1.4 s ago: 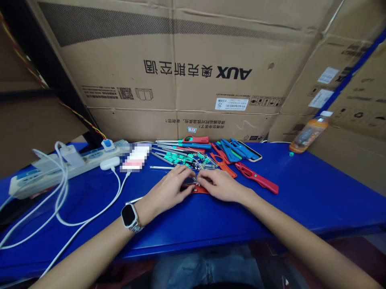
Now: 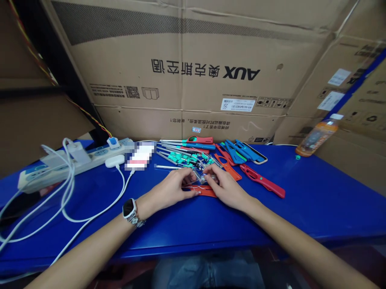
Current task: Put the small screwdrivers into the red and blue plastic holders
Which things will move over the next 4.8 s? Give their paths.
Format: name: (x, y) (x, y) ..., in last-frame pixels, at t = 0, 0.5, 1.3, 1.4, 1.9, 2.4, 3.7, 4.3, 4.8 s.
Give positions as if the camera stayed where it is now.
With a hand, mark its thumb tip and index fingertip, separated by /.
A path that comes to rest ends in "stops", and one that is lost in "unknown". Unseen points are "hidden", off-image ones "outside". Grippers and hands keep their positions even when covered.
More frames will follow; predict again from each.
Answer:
left hand: (199, 192)/(195, 184) (199, 192)/(197, 181) (194, 187)/(197, 191) (196, 187)/(197, 189) (198, 188)/(195, 191) (195, 193)/(193, 187) (197, 195)/(198, 192) (198, 194)/(204, 191) (197, 194)/(202, 190)
right hand: (205, 177)/(203, 177) (204, 185)/(201, 182) (203, 189)/(203, 189) (203, 189)/(203, 189) (204, 187)/(201, 185) (204, 187)/(202, 187) (206, 184)/(205, 185) (207, 186)/(206, 186) (208, 187)/(205, 188)

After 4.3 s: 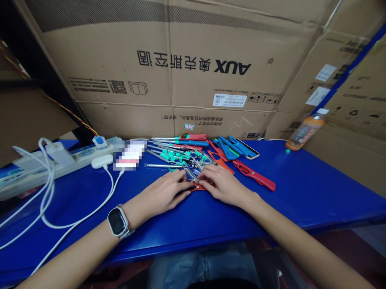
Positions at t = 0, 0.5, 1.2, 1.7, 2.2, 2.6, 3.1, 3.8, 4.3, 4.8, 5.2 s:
left hand: (191, 191)/(198, 188) (191, 191)/(196, 187) (192, 192)/(199, 187) (192, 193)/(197, 189) (193, 192)/(197, 182) (193, 193)/(197, 183) (194, 194)/(198, 183) (180, 186)/(183, 187) (179, 184)/(182, 187) (176, 185)/(177, 190) (171, 187)/(180, 190)
right hand: (201, 183)/(199, 183) (202, 184)/(199, 185) (203, 184)/(201, 185) (203, 184)/(201, 186) (201, 184)/(199, 186) (202, 183)/(201, 186) (201, 183)/(202, 187) (197, 182)/(194, 181) (193, 183)/(192, 187) (195, 182)/(194, 186) (197, 181)/(194, 186)

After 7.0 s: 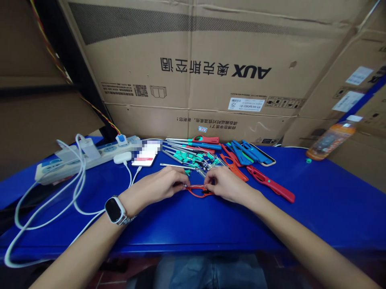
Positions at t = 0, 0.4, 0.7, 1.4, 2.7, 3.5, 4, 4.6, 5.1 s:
left hand: (187, 187)/(190, 190) (187, 187)/(192, 184) (188, 187)/(192, 185) (185, 188)/(187, 185) (185, 182)/(188, 185) (187, 186)/(189, 187) (187, 185)/(187, 188) (186, 186)/(186, 189) (195, 183)/(196, 187)
right hand: (208, 185)/(206, 190) (209, 185)/(207, 189) (202, 185)/(202, 185) (191, 186)/(189, 186) (193, 193)/(191, 184) (197, 184)/(192, 186) (198, 186)/(194, 188) (205, 185)/(202, 185) (204, 185)/(203, 189)

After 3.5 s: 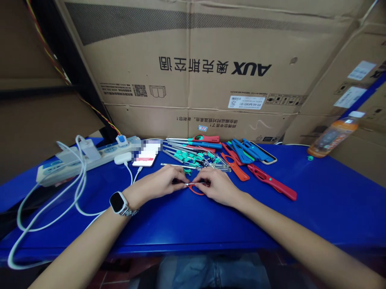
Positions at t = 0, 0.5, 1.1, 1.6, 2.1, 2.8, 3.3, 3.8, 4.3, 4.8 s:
left hand: (188, 186)/(190, 187) (188, 185)/(188, 187) (187, 186)/(187, 188) (196, 182)/(197, 187) (194, 184)/(195, 188) (193, 185)/(196, 189) (193, 184)/(198, 187) (191, 185)/(196, 189) (197, 185)/(198, 189) (200, 185)/(200, 189)
right hand: (198, 184)/(193, 186) (199, 185)/(195, 187) (206, 184)/(203, 185) (205, 184)/(204, 188) (207, 185)/(203, 188) (208, 185)/(207, 188) (209, 185)/(206, 187) (211, 185)/(209, 188) (210, 185)/(208, 187) (211, 190)/(205, 191)

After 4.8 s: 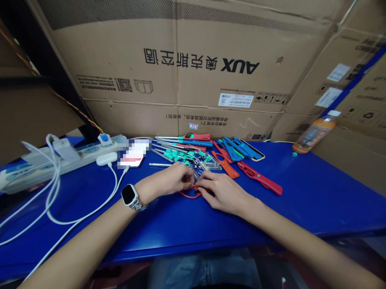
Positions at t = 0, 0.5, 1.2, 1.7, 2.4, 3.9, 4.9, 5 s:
orange-red lighter half-shell with metal tube: (194, 191) (194, 190) (196, 188) (198, 189) (200, 186) (193, 186) stops
left hand: (191, 185)/(190, 189) (190, 185)/(191, 189) (191, 185)/(194, 188) (188, 184)/(191, 188) (194, 193)/(197, 189) (173, 166)/(175, 170) (174, 159)/(177, 160) (175, 157)/(179, 155)
right hand: (201, 189)/(196, 190) (202, 192)/(197, 193) (204, 188)/(196, 188) (206, 184)/(204, 186) (205, 184)/(204, 185) (190, 161)/(186, 163) (193, 157)/(191, 155) (192, 158)/(191, 156)

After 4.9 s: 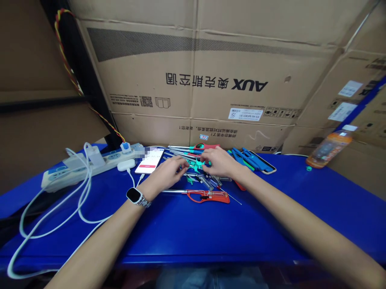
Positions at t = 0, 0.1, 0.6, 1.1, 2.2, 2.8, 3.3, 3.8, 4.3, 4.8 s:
small green plastic trigger piece: hidden (197, 165) (205, 177) (201, 187) (202, 195) stops
left hand: (187, 168)/(189, 169) (188, 166)/(192, 164) (202, 177)/(208, 175) (199, 184)/(202, 186) (196, 193)/(199, 195) (197, 199)/(198, 196) (197, 200)/(195, 202) (196, 199)/(196, 202) (196, 199)/(195, 202) (196, 200)/(198, 201)
right hand: (204, 166)/(202, 165) (204, 167)/(202, 166) (206, 178)/(205, 179) (206, 184)/(208, 190) (212, 199)/(212, 206) (202, 197)/(202, 194) (204, 196)/(202, 194) (203, 196)/(203, 195) (203, 195)/(202, 193) (207, 192)/(201, 185)

